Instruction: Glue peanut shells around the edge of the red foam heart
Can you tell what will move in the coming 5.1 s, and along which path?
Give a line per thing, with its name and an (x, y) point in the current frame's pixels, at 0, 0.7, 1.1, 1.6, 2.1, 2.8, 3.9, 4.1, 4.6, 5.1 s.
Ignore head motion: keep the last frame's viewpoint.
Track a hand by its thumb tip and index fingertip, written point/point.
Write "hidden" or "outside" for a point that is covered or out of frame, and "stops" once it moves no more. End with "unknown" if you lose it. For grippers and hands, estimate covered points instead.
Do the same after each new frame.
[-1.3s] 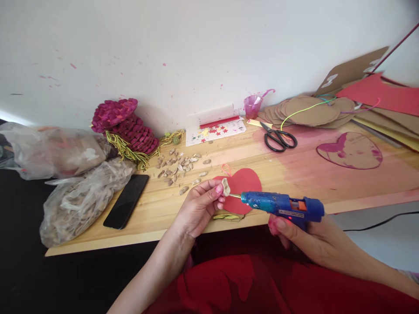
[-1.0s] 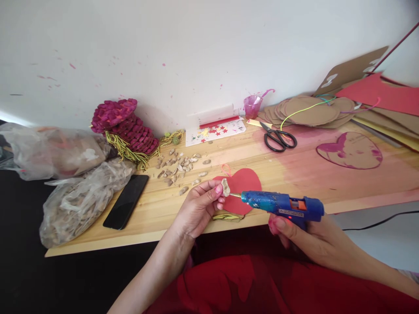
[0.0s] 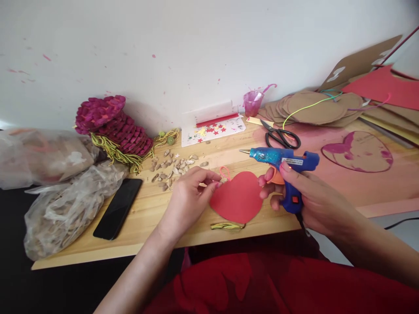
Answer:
blue hot glue gun: (288, 164) (277, 167) (277, 166) (277, 166) (275, 165) (276, 166) (277, 167) (275, 166) (278, 164) (285, 166)
left hand: (217, 183)/(220, 181) (220, 187)/(227, 183) (221, 188)/(227, 183) (221, 188)/(227, 184) (220, 188)/(226, 185) (215, 185)/(221, 178) (221, 198)/(229, 181) (223, 198)/(229, 181) (227, 199)/(229, 181) (226, 198)/(228, 189)
right hand: (277, 164)/(270, 178) (261, 176)/(254, 179) (259, 176)/(253, 179) (259, 176)/(254, 180) (259, 176)/(254, 180) (258, 178)/(254, 180) (258, 180)/(254, 180) (256, 179)/(254, 179) (257, 178)/(258, 176) (263, 179)/(265, 178)

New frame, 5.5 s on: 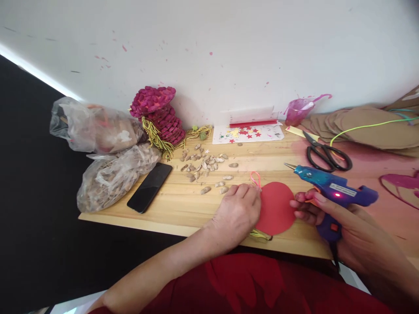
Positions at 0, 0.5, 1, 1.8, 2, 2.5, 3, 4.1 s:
blue hot glue gun: (338, 188) (341, 194) (337, 193) (340, 192) (343, 194) (353, 232) (346, 247) (343, 244)
peanut shell half: (224, 189) (224, 189) (224, 190) (234, 195) (237, 196) (246, 201) (252, 209) (253, 210)
left hand: (254, 203)/(257, 192) (222, 186)/(223, 188) (221, 192)/(224, 188) (222, 189)/(223, 191) (222, 188)/(223, 189) (251, 203)/(249, 200) (258, 210)/(255, 208) (255, 213)/(254, 208)
right hand: (307, 195)/(304, 194) (310, 196)/(308, 198) (309, 198)/(305, 198) (321, 198)/(309, 202) (325, 198)/(310, 202) (327, 243)/(309, 249) (327, 260)/(325, 274) (322, 253)/(326, 284)

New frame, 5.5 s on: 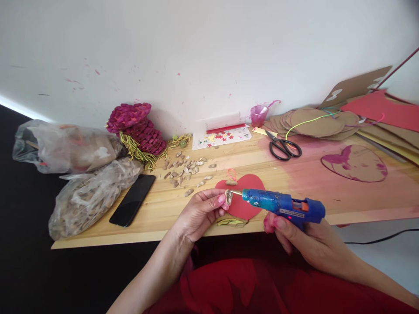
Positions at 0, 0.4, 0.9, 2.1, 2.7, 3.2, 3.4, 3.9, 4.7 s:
blue hot glue gun: (288, 207) (288, 207) (286, 207) (284, 215) (285, 214) (286, 212) (285, 210) (287, 186) (283, 163)
peanut shell half: (228, 198) (229, 199) (228, 199) (227, 193) (226, 192) (226, 193) (226, 192) (227, 186) (241, 179)
left hand: (226, 198)/(227, 195) (228, 198)/(229, 196) (227, 197)/(228, 196) (226, 194)/(225, 192) (226, 195)/(225, 194) (225, 194)/(223, 193) (225, 193)/(223, 192) (226, 186)/(224, 183) (239, 181)/(240, 181)
right hand: (273, 217)/(280, 236) (273, 216)/(279, 236) (272, 216)/(277, 232) (270, 226)/(279, 246) (271, 224)/(285, 249) (272, 222)/(280, 238) (270, 220)/(279, 239) (276, 193)/(275, 211) (273, 169)/(269, 174)

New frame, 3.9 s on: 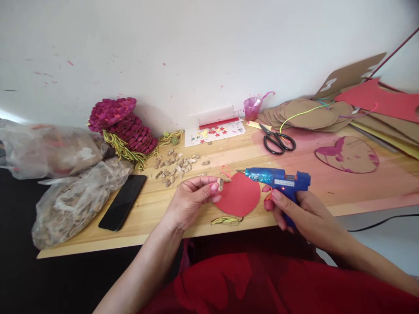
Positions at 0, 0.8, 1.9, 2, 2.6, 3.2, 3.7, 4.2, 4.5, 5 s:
blue hot glue gun: (282, 181) (277, 158) (276, 161) (276, 161) (276, 160) (276, 161) (275, 160) (276, 160) (275, 159) (282, 162)
peanut shell half: (220, 184) (235, 175) (237, 173) (237, 174) (237, 173) (236, 174) (237, 177) (239, 180) hidden hidden
left hand: (218, 184)/(217, 181) (233, 177)/(234, 178) (233, 177)/(236, 177) (233, 177)/(236, 177) (233, 176)/(236, 177) (228, 183)/(232, 171) (234, 178)/(237, 172) (235, 191)/(240, 174) (232, 190)/(239, 174) (237, 189)/(240, 174)
right hand: (270, 190)/(270, 207) (267, 164)/(263, 170) (267, 169)/(258, 172) (268, 169)/(259, 172) (267, 169)/(257, 172) (268, 170)/(259, 174) (268, 168)/(261, 171) (269, 168)/(261, 171) (267, 166)/(260, 171) (268, 174)/(265, 176)

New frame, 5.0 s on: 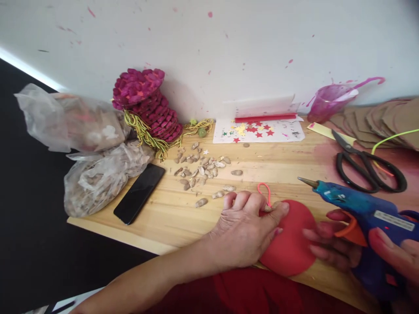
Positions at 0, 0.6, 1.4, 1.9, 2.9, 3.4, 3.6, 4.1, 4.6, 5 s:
blue hot glue gun: (383, 218) (385, 217) (388, 224) (393, 226) (397, 230) (396, 232) (396, 233) (395, 235) (389, 225) (390, 227)
left hand: (280, 229)/(287, 206) (284, 232)/(288, 206) (283, 231)/(287, 206) (283, 231)/(288, 206) (289, 243)/(290, 216) unknown
right hand: (346, 229)/(327, 218) (352, 223)/(337, 219) (351, 230)/(340, 222) (354, 231)/(339, 219) (356, 246)/(341, 220) unknown

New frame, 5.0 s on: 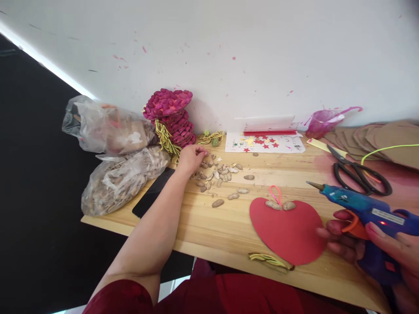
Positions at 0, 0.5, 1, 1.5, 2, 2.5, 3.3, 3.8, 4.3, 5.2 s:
blue hot glue gun: (380, 215) (379, 214) (381, 216) (381, 216) (378, 214) (378, 213) (379, 215) (376, 213) (375, 213) (371, 213)
left hand: (204, 153)/(205, 152) (202, 154)/(206, 151) (205, 151)/(206, 149) (205, 154)/(208, 151) (203, 152)/(208, 150) (206, 154)/(208, 153) (201, 145)/(201, 151) (213, 158)/(215, 157) (216, 175)/(214, 172) (243, 177)/(242, 179)
right hand: (351, 229)/(346, 217) (353, 228)/(343, 214) (350, 231)/(345, 217) (352, 235)/(348, 217) (354, 229)/(343, 214) (354, 228)/(344, 214) (350, 226)/(343, 207) (350, 224)/(342, 214) (344, 225)/(341, 213) (348, 224)/(339, 210)

